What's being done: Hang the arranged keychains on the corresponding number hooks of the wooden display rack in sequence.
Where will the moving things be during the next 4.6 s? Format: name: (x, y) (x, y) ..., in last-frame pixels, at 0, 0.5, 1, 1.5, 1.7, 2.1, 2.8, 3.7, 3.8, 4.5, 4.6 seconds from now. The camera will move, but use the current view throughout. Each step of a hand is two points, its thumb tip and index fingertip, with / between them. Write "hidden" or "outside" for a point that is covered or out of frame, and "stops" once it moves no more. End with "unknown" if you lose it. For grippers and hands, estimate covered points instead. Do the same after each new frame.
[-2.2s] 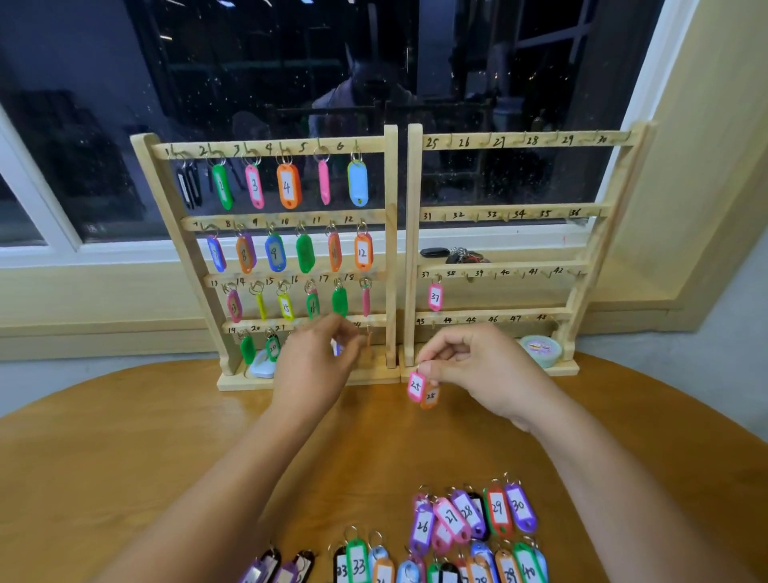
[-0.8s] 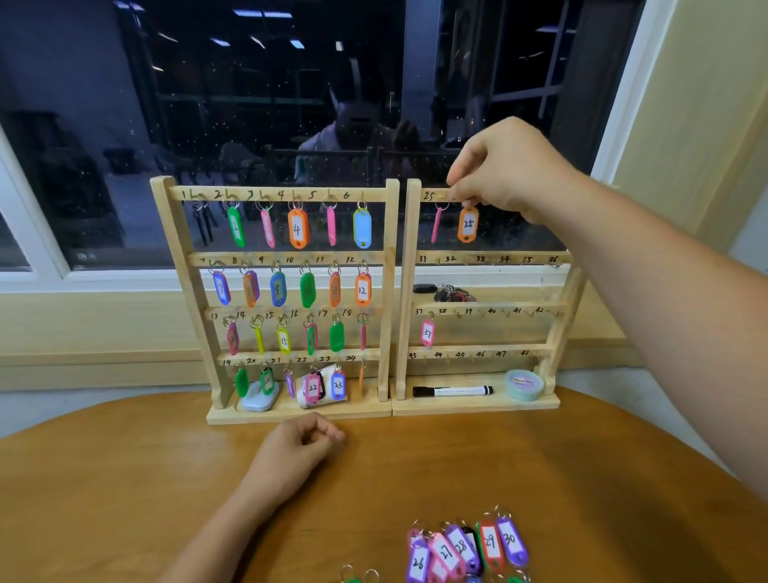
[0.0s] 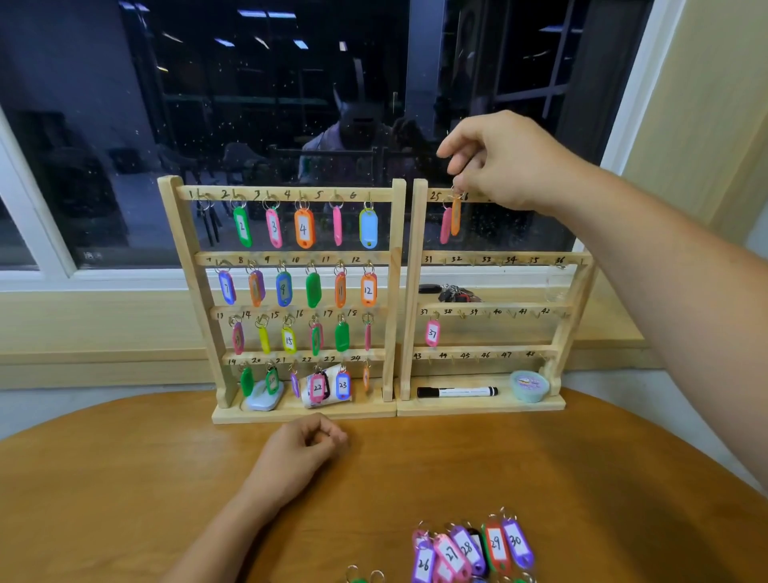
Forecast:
purple key tag 26: (422, 563) (422, 563) (422, 563) (422, 563) (422, 563) (409, 556) (389, 533) (390, 509) (387, 496) (421, 361) (434, 340)
pink key tag 26: (419, 537) (419, 537) (419, 537) (419, 537) (418, 538) (416, 538) (412, 540) (415, 525) (414, 515) (488, 262) (498, 229)
left hand: (334, 442)/(345, 441) (335, 444)/(346, 442) (350, 451)/(354, 451) (385, 505)/(383, 487) (411, 540)/(406, 506) (420, 548)/(406, 510) (383, 512)/(387, 507) (396, 521)/(397, 506) (392, 508)/(396, 495) (435, 342)/(427, 347) (445, 316)/(438, 318)
right hand: (460, 184)/(441, 157) (470, 178)/(450, 161) (432, 367)/(421, 360) (418, 513)/(404, 509) (420, 536)/(413, 517) (428, 523)/(414, 524) (417, 521)/(409, 519) (412, 497)/(417, 501) (414, 488)/(418, 491) (500, 233)/(495, 242) (510, 203)/(503, 214)

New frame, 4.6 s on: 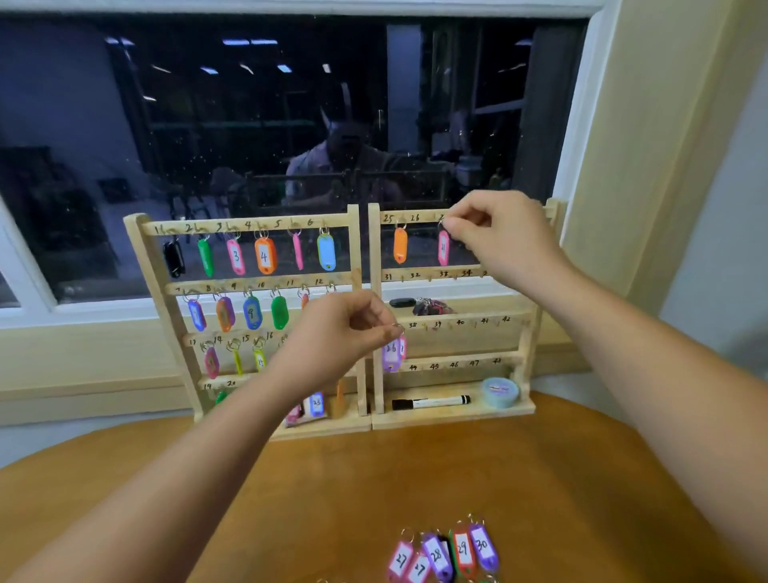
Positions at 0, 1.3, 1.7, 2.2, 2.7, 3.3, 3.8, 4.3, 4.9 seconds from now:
purple key tag 26: (391, 353) (435, 241) stops
pink key tag 27: (401, 559) (401, 559) (401, 559) (401, 559) (390, 573) (388, 554) (393, 424) (440, 291) (462, 224)
pink key tag 27: (418, 569) (418, 569) (418, 569) (418, 569) (402, 582) (410, 553) (435, 416) (477, 248) (448, 269)
left hand: (397, 331)/(390, 333) (425, 213)/(418, 215) (373, 403)/(369, 404) (399, 531)/(399, 506) (400, 535)/(401, 517) (390, 519)/(380, 521) (390, 406)/(383, 410) (439, 270)/(429, 273) (461, 201)/(452, 203)
right hand: (452, 223)/(446, 233) (464, 263)/(455, 262) (437, 426)/(429, 430) (417, 526)/(411, 516) (389, 575)/(395, 517) (401, 521)/(401, 523) (443, 388)/(438, 383) (484, 225)/(485, 218) (480, 200)/(477, 194)

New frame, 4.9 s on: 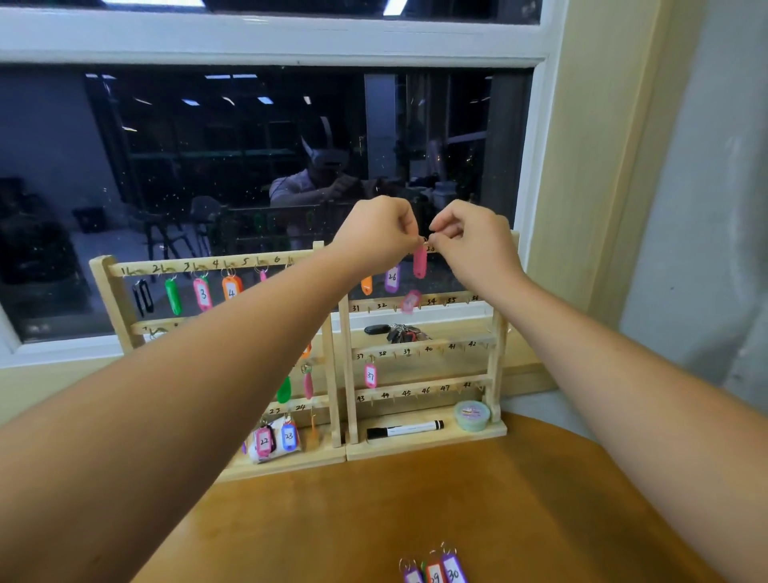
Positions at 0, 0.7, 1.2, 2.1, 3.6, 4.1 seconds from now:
pink key tag 27: (420, 258) (420, 273) stops
pink key tag 27: (410, 301) (410, 301) (398, 512) (408, 507) (430, 272) (421, 276)
left hand: (420, 237)/(411, 238) (408, 243)/(412, 244) (397, 344)/(402, 345) (390, 503)/(392, 507) (411, 232)/(415, 244) (374, 380)/(379, 380)
right hand: (437, 235)/(433, 230) (436, 314)/(430, 309) (401, 506)/(385, 481) (400, 514)/(403, 501) (440, 267)/(434, 268) (431, 402)/(427, 398)

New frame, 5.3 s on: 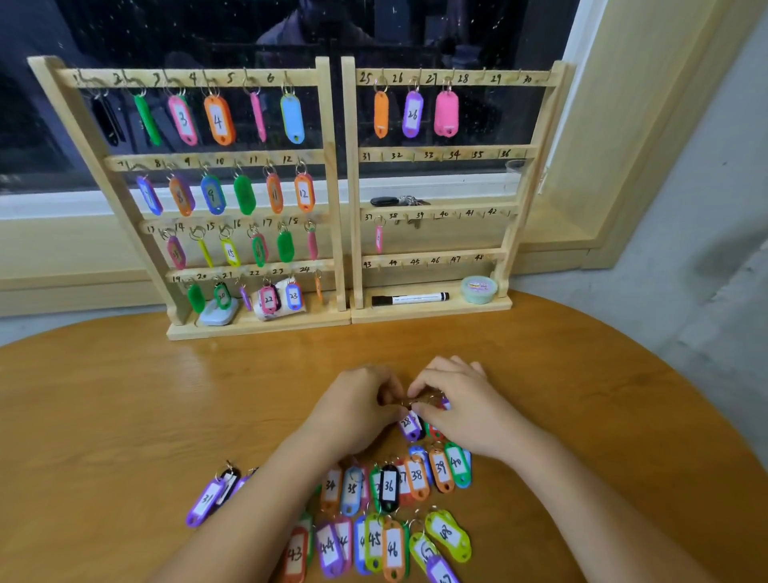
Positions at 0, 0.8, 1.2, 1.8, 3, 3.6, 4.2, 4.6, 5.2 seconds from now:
purple key tag 28: (409, 424) (400, 332) (407, 218) (472, 102) (476, 111) stops
black key tag 28: (421, 429) (419, 313) (458, 158) (485, 96) hidden hidden hidden hidden hidden
red key tag 29: (434, 432) (434, 432) (434, 432) (434, 432) (434, 432) (434, 432) (438, 424) (434, 407) (435, 366)
green key tag 29: hidden (431, 415) (431, 415) (431, 415) (431, 415) (431, 415) (427, 409) (424, 406) (442, 310)
left hand: (404, 405)/(401, 395) (391, 312)/(392, 319) (406, 193)/(407, 198) (474, 61)/(471, 75) (432, 216)/(429, 214) (410, 367)/(408, 364) (425, 398)/(422, 393) (419, 381)/(423, 370) (424, 347)/(427, 349)
right hand: (411, 400)/(406, 394) (427, 294)/(431, 296) (476, 128)/(476, 133) (499, 56)/(488, 65) (481, 244)/(476, 241) (436, 383)/(437, 380) (428, 394)/(435, 396) (428, 381)/(433, 391) (441, 348)/(438, 350)

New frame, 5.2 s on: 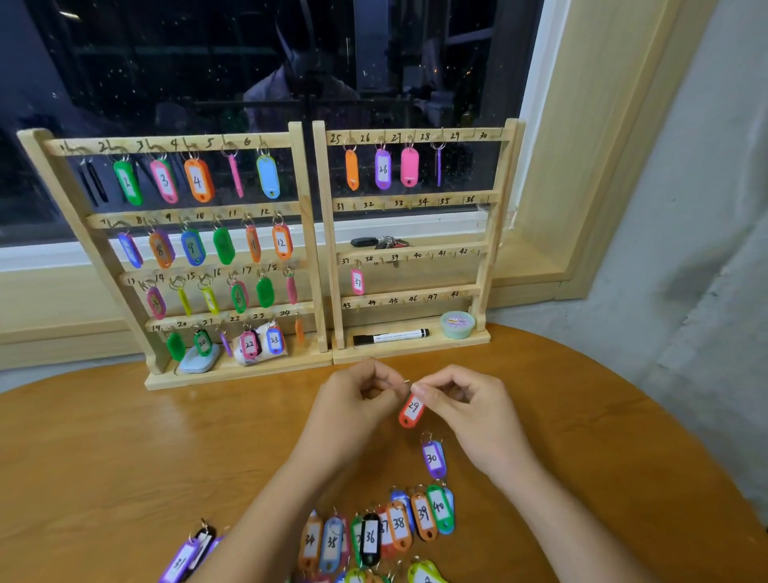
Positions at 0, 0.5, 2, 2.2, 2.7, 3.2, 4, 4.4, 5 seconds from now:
red key tag 29: (412, 409) (456, 228) hidden hidden hidden hidden hidden hidden hidden
green key tag 29: (416, 351) (426, 263) (462, 164) stops
purple key tag 30: (433, 458) (433, 458) (433, 458) (433, 458) (433, 458) (438, 459) (423, 458) (434, 441) (455, 276)
light blue key tag 30: hidden hidden (451, 449) (451, 449) (451, 449) (448, 457) (439, 452) (444, 445) (497, 217)
left hand: (401, 388)/(403, 391) (419, 241)/(415, 247) (471, 118)/(470, 123) (470, 130)/(475, 133) (421, 368)/(425, 369) (437, 440)/(427, 430) (417, 441)/(416, 433) (423, 428)/(414, 427) (441, 264)/(436, 264)
right hand: (417, 389)/(415, 391) (461, 213)/(458, 217) (498, 189)/(485, 192) (480, 251)/(472, 254) (442, 410)/(442, 412) (438, 437)/(438, 430) (437, 434)/(444, 436) (439, 423)/(444, 428) (500, 209)/(500, 217)

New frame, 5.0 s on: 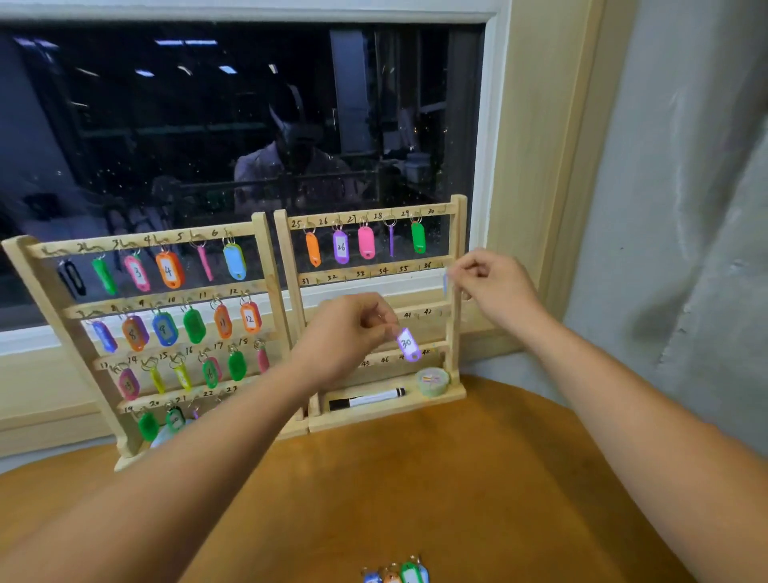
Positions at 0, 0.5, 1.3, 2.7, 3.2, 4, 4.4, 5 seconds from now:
purple key tag 30: (408, 344) (432, 257) (444, 230) (428, 239) stops
light blue key tag 30: (446, 284) (444, 225) (435, 235) stops
purple key tag 31: hidden hidden hidden outside outside outside outside (228, 440)
black key tag 31: hidden hidden hidden outside outside outside (180, 566) (288, 318)
left hand: (398, 330)/(393, 331) (423, 237)/(421, 240) (439, 197)/(443, 200) outside outside outside (156, 563)/(154, 577) (231, 416)/(228, 424)
right hand: (451, 274)/(451, 282) (457, 203)/(449, 210) (468, 220)/(457, 230) (246, 582)/outside outside (156, 581)/outside (171, 543)/(177, 551) (299, 312)/(293, 323)

